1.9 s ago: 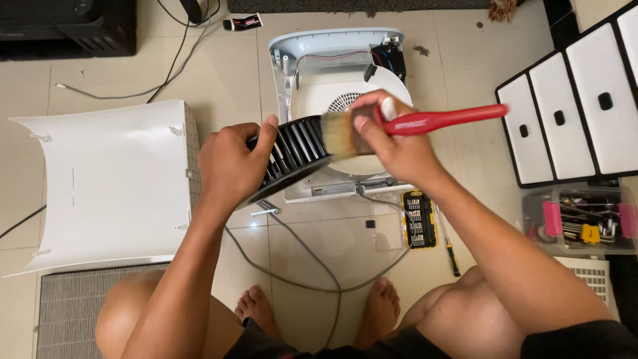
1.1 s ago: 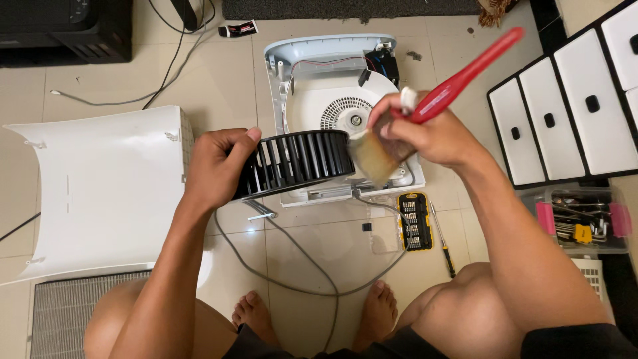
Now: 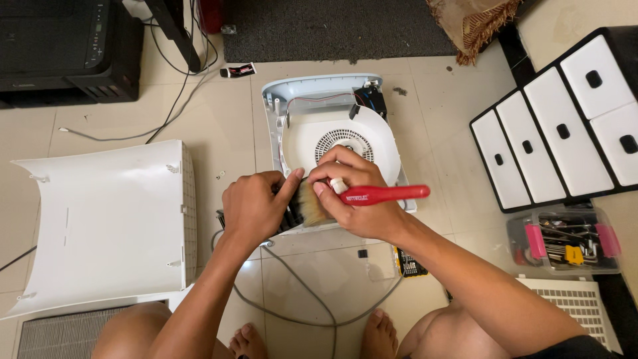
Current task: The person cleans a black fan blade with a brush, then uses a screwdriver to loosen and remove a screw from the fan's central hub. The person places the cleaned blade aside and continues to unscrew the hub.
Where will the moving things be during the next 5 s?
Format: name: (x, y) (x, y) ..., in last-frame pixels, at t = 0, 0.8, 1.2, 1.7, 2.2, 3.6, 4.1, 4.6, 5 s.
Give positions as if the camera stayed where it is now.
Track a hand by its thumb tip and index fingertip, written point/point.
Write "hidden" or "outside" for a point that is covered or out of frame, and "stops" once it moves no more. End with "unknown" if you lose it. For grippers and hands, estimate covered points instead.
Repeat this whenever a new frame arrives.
black fan blower wheel: (290, 209) (291, 203) (294, 205) (294, 205) (292, 205) (293, 199) (294, 204) (293, 202) (294, 196)
red-handled paintbrush: (359, 196) (371, 192) (387, 175) (384, 173) (377, 175) (368, 177) (367, 178) (393, 159) (407, 145)
white toothbrush: (339, 185) (349, 180) (371, 160) (366, 161) (361, 163) (353, 166) (351, 168) (382, 143) (399, 128)
left hand: (302, 173)/(280, 203) (291, 170)/(270, 203) (290, 170)/(271, 208) (292, 174)/(269, 210) (287, 173)/(266, 210) (285, 171)/(264, 203) (288, 178)/(266, 204) (275, 172)/(264, 203) (262, 163)/(259, 200)
right hand: (316, 186)/(312, 184) (329, 181)/(324, 172) (341, 162)/(335, 158) (343, 169)/(338, 170) (338, 165)/(332, 163) (332, 165)/(331, 162) (331, 168)/(329, 166) (360, 144)/(352, 142) (370, 136)/(360, 135)

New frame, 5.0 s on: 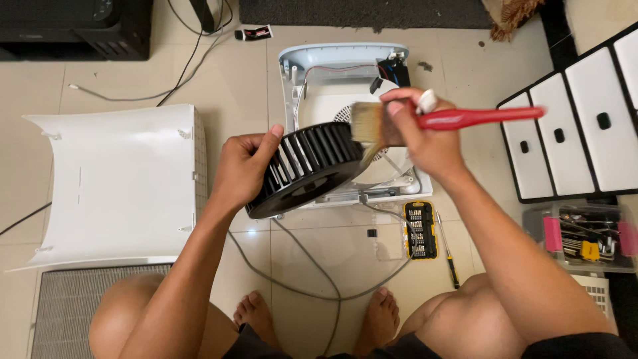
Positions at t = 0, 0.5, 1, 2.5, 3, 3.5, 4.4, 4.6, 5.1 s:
black fan blower wheel: (307, 168) (320, 187) (318, 164) (306, 161) (309, 164) (320, 180) (310, 167) (310, 171) (316, 175)
red-handled paintbrush: (434, 121) (408, 147) (419, 130) (412, 137) (427, 126) (384, 167) (377, 180) (402, 172) (395, 175)
white toothbrush: (427, 102) (389, 142) (400, 116) (399, 122) (411, 114) (367, 167) (354, 165) (385, 155) (375, 161)
left hand: (276, 130)/(271, 169) (296, 146)/(272, 174) (324, 138)/(293, 159) (298, 141)/(277, 162) (300, 146)/(276, 167) (313, 157)/(286, 179) (301, 138)/(287, 164) (304, 141)/(285, 169) (307, 147)/(285, 178)
right hand: (394, 108)/(383, 106) (387, 175)/(368, 166) (373, 137)/(358, 132) (375, 125)/(372, 129) (382, 120)/(377, 122) (370, 194)/(350, 167) (340, 160)/(336, 147) (356, 154)/(352, 145) (356, 155)/(352, 152)

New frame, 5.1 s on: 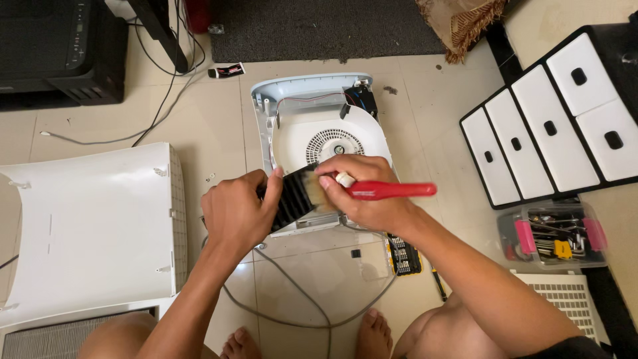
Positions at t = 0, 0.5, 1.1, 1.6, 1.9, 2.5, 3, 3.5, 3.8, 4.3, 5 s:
black fan blower wheel: (291, 197) (295, 205) (287, 192) (283, 191) (284, 190) (292, 218) (271, 174) (283, 198) (292, 203) (282, 196) (288, 183)
red-handled paintbrush: (364, 190) (352, 184) (398, 159) (395, 150) (410, 135) (383, 170) (353, 173) (363, 191) (369, 175) (402, 151) (392, 153)
white toothbrush: (344, 179) (334, 172) (381, 142) (380, 136) (399, 119) (348, 170) (320, 166) (335, 168) (343, 158) (388, 129) (366, 137)
left hand: (279, 171)/(261, 203) (286, 177)/(268, 203) (266, 165)/(256, 194) (255, 163)/(243, 196) (250, 165)/(240, 197) (271, 186)/(251, 211) (316, 189)/(292, 191) (283, 167)/(265, 194) (292, 177)/(267, 198) (270, 172)/(257, 198) (263, 165)/(251, 193)
right hand: (325, 175)/(322, 172) (320, 167)/(320, 162) (353, 151)/(348, 151) (351, 148)/(346, 150) (371, 122)/(360, 125) (363, 206)/(323, 192) (329, 197)/(312, 185) (326, 180)/(321, 164) (335, 169)/(334, 165) (356, 158)/(344, 145) (357, 146)/(350, 139)

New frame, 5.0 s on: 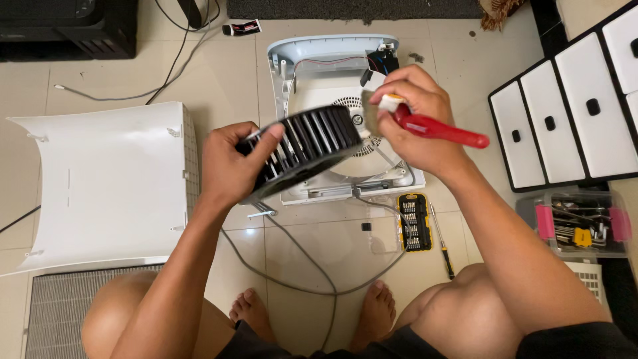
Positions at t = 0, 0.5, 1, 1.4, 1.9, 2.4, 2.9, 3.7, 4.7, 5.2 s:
black fan blower wheel: (302, 150) (306, 128) (312, 151) (285, 135) (276, 127) (265, 128) (276, 129) (304, 149) (276, 120) (283, 129)
red-handled paintbrush: (417, 124) (382, 131) (392, 107) (377, 134) (342, 176) (405, 84) (367, 128) (302, 167) (370, 135) (390, 131)
white toothbrush: (390, 104) (373, 119) (390, 86) (372, 115) (336, 163) (405, 99) (382, 103) (312, 178) (369, 115) (392, 114)
left hand: (277, 129)/(262, 158) (232, 123)/(264, 120) (244, 126)/(272, 137) (211, 119)/(239, 137) (194, 119)/(228, 126) (206, 149)/(233, 136) (226, 148)/(250, 133) (236, 143)/(267, 146) (200, 129)/(230, 127) (211, 133)/(239, 129)
right hand: (379, 113)/(372, 106) (335, 122)/(333, 104) (343, 101)/(341, 87) (329, 138)/(326, 124) (314, 175)/(310, 156) (384, 80)/(375, 72) (345, 138)/(346, 123) (291, 171)/(282, 146) (346, 138)/(345, 126) (365, 132)/(368, 118)

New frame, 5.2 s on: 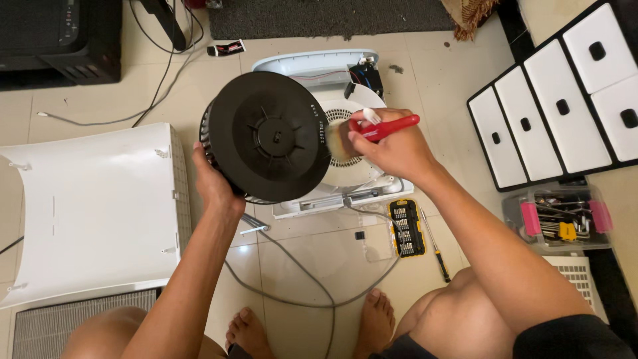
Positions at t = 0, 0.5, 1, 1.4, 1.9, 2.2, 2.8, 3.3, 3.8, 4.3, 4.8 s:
black fan blower wheel: (267, 138) (298, 161) (284, 165) (286, 170) (282, 141) (277, 141) (290, 117) (277, 108) (293, 117) (312, 131) (324, 166)
red-handled paintbrush: (371, 133) (377, 120) (385, 120) (382, 124) (365, 161) (350, 172) (365, 153) (388, 133) (369, 130) (331, 167) (334, 145)
white toothbrush: (371, 117) (393, 102) (398, 133) (393, 129) (390, 187) (376, 197) (362, 132) (402, 149) (372, 110) (328, 154) (320, 131)
left hand: (194, 145)/(223, 140) (232, 136)/(257, 158) (259, 140)/(250, 174) (276, 156)/(260, 175) (313, 194)/(281, 192) (314, 196)/(287, 190) (258, 137)/(224, 128) (251, 145)/(234, 121) (259, 138)/(251, 123) (251, 134)/(270, 129) (269, 140)/(284, 146)
right hand: (346, 135)/(348, 121) (352, 116)/(352, 103) (364, 116)/(362, 113) (366, 124)/(360, 123) (346, 141)/(345, 153) (328, 158)/(333, 164) (345, 145)/(363, 161) (367, 125)/(355, 128) (337, 136)/(336, 119) (309, 173)/(309, 151) (308, 148)/(308, 136)

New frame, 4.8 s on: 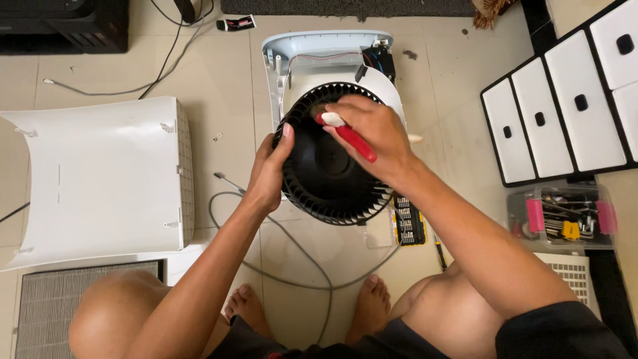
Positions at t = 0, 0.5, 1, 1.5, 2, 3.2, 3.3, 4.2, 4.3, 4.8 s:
black fan blower wheel: (334, 157) (332, 145) (341, 145) (347, 149) (347, 161) (312, 128) (308, 127) (306, 130) (310, 133) (300, 136)
red-handled paintbrush: (347, 135) (329, 148) (315, 162) (323, 142) (332, 142) (335, 153) (339, 151) (342, 152) (334, 168) (340, 149)
white toothbrush: (334, 120) (373, 142) (350, 148) (318, 136) (322, 126) (329, 131) (337, 127) (329, 140) (320, 158) (332, 136)
left hand: (282, 127)/(295, 134) (263, 131)/(294, 131) (268, 127)/(306, 129) (274, 126)/(307, 128) (286, 127)/(306, 130) (291, 133)/(277, 118) (281, 126)/(269, 115) (299, 133)/(274, 115) (297, 132)/(272, 116) (257, 117)/(260, 123)
right hand: (320, 136)/(322, 123) (326, 142)/(315, 128) (314, 159)/(299, 141) (307, 146)/(313, 130) (312, 145)/(319, 134) (314, 164)/(332, 168) (321, 165)/(338, 169) (327, 167)/(335, 165) (329, 170)/(342, 172) (326, 149)/(339, 149)

